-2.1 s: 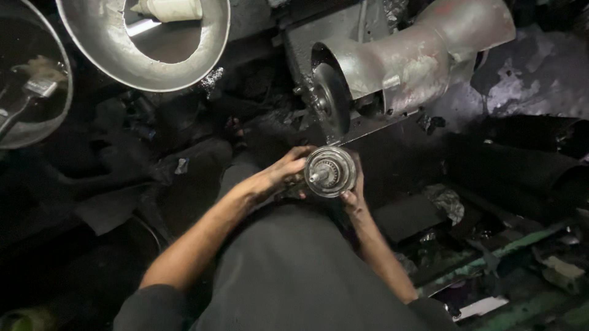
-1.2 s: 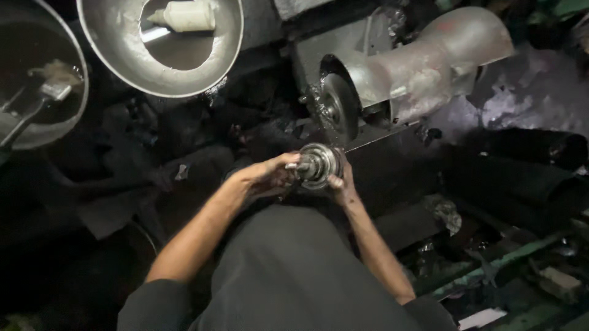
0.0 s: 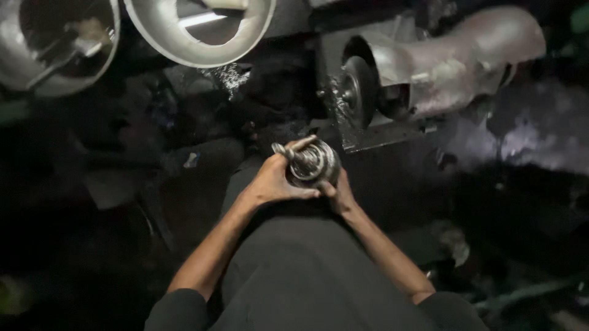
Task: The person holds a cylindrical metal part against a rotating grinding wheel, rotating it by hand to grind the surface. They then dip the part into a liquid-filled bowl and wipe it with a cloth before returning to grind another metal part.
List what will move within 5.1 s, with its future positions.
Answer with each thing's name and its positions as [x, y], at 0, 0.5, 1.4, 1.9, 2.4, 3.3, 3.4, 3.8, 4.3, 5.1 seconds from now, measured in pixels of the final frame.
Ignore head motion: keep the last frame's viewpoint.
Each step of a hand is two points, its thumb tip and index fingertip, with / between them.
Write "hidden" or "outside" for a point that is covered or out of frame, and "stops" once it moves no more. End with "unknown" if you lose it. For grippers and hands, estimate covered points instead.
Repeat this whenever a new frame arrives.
metal crankshaft assembly: [312, 163] [325, 172] [352, 148] [348, 140] [362, 155] [348, 136] [348, 135] [364, 152] [361, 153] [367, 160]
left hand: [313, 197]/[312, 139] [303, 165]/[324, 158] [325, 137]/[345, 158] [335, 124]/[352, 136] [336, 141]/[342, 157] [329, 117]/[355, 134] [332, 121]/[355, 135] [342, 137]/[356, 160] [337, 138]/[359, 150] [359, 162]/[364, 151]
right hand: [319, 184]/[320, 149] [314, 195]/[342, 163] [347, 167]/[360, 138] [360, 155]/[358, 139] [342, 173]/[374, 139] [370, 143]/[359, 136] [370, 152]/[366, 135] [360, 176]/[374, 145] [351, 173]/[364, 150] [377, 175]/[368, 149]

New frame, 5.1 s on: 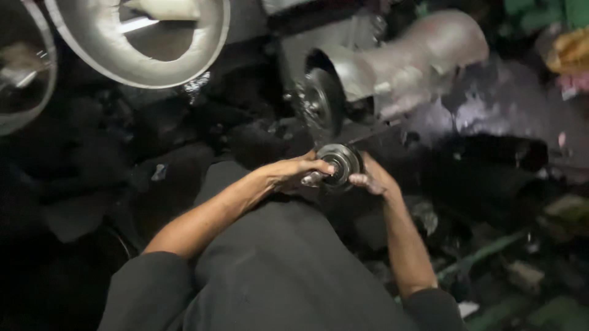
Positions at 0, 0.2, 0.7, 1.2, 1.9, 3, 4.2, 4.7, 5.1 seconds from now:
metal crankshaft assembly: [337, 166] [340, 167] [336, 159] [326, 150] [345, 160] [348, 158] [341, 152] [335, 168] [333, 177]
left hand: [330, 171]/[334, 157] [324, 166]/[336, 156] [318, 149]/[339, 164] [310, 140]/[327, 153] [322, 151]/[346, 167] [324, 149]/[345, 161] [313, 136]/[341, 155] [318, 148]/[319, 169] [323, 163]/[328, 179]
right hand: [348, 181]/[338, 154] [335, 186]/[353, 151] [337, 175]/[345, 150] [338, 157]/[334, 144] [341, 175]/[348, 160] [345, 171]/[351, 155] [342, 165]/[354, 148] [342, 180]/[344, 170] [342, 184]/[336, 165]

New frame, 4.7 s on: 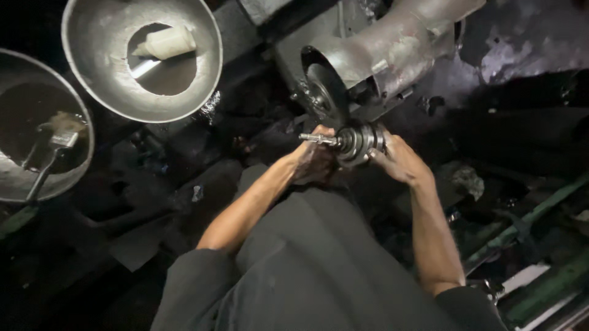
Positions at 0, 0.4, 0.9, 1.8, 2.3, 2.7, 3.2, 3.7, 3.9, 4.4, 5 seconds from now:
metal crankshaft assembly: [357, 143] [358, 152] [353, 130] [362, 143] [353, 130] [358, 144] [353, 134] [352, 124] [359, 127] [361, 137] [358, 123]
left hand: [334, 129]/[342, 149] [343, 142]/[354, 156] [328, 111]/[371, 121] [341, 134]/[360, 147] [331, 113]/[369, 123] [338, 126]/[360, 148] [329, 118]/[359, 132] [332, 102]/[375, 129] [335, 102]/[375, 123] [347, 119]/[368, 139] [332, 100]/[377, 121]
right hand: [368, 152]/[367, 142] [369, 156]/[357, 139] [373, 116]/[367, 109] [367, 151]/[363, 124] [367, 123]/[367, 110] [369, 150]/[364, 145] [360, 135]/[364, 123] [371, 112]/[372, 100] [375, 116]/[375, 103] [374, 142]/[364, 124] [371, 119]/[377, 97]

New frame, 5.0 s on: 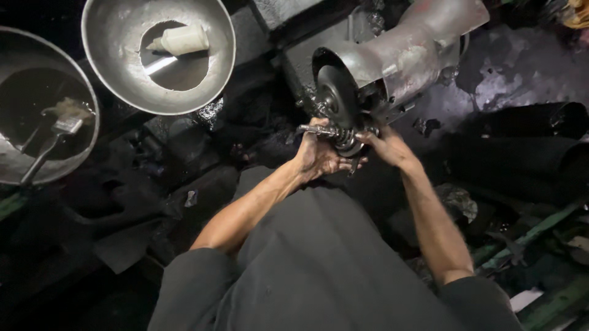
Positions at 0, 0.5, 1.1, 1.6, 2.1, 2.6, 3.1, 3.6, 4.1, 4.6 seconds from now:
metal crankshaft assembly: [347, 138] [346, 172] [347, 140] [348, 139] [352, 150] [351, 140] [347, 169] [351, 147] [346, 141] [344, 143]
left hand: [321, 114]/[364, 138] [347, 163]/[356, 167] [320, 121]/[357, 139] [325, 117]/[353, 132] [332, 137]/[350, 154] [322, 124]/[356, 140] [338, 159]/[348, 162] [326, 128]/[360, 140] [321, 122]/[346, 135] [317, 122]/[344, 139]
right hand: [361, 135]/[369, 115] [362, 167]/[344, 162] [367, 128]/[361, 124] [376, 124]/[366, 122] [357, 158]/[354, 138] [356, 140]/[366, 117] [361, 173]/[349, 158] [367, 142]/[371, 133] [369, 134]/[352, 138] [367, 138]/[359, 135]

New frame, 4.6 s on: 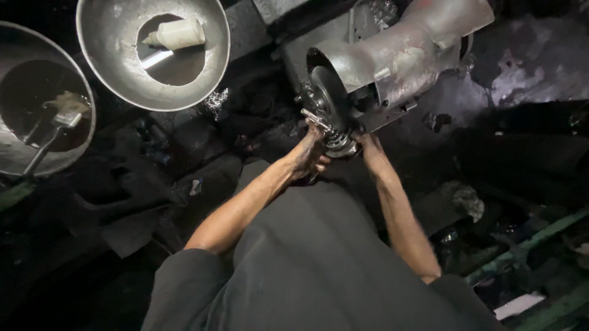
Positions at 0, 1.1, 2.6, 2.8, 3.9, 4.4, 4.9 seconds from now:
metal crankshaft assembly: [339, 141] [344, 169] [345, 185] [338, 172] [352, 164] [338, 156] [336, 142]
left hand: [310, 119]/[338, 136] [334, 150]/[345, 177] [332, 170]/[340, 161] [324, 160]/[333, 159] [339, 155]/[346, 159] [329, 149]/[331, 138] [313, 126]/[337, 136]
right hand: [362, 135]/[355, 133] [357, 173]/[345, 164] [361, 183]/[352, 178] [357, 171]/[350, 163] [359, 174]/[353, 165] [352, 164]/[349, 148] [350, 141]/[345, 133]

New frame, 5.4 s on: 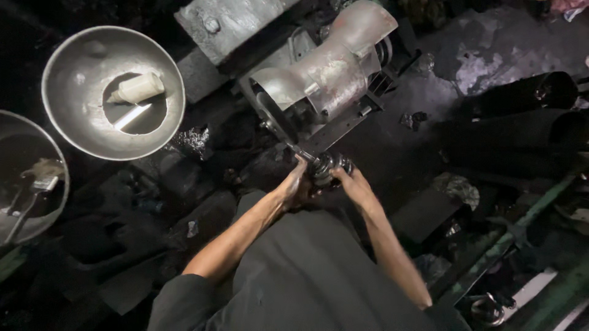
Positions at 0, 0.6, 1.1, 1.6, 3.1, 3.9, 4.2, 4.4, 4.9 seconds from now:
metal crankshaft assembly: [327, 167] [312, 161] [312, 155] [337, 178] [348, 183] [311, 153] [324, 157] [337, 172] [337, 185]
left hand: [304, 157]/[325, 167] [293, 157]/[314, 160] [287, 146]/[309, 153] [313, 162]/[332, 181] [326, 170]/[342, 175] [285, 149]/[308, 155] [303, 154]/[320, 162] [317, 158]/[336, 172] [325, 180]/[329, 169]
right hand: [334, 169]/[332, 168] [328, 169]/[324, 154] [326, 155]/[331, 146] [344, 185]/[347, 172] [356, 196]/[360, 176] [321, 157]/[318, 152] [333, 165]/[331, 151] [341, 176]/[338, 170] [349, 187]/[337, 186]

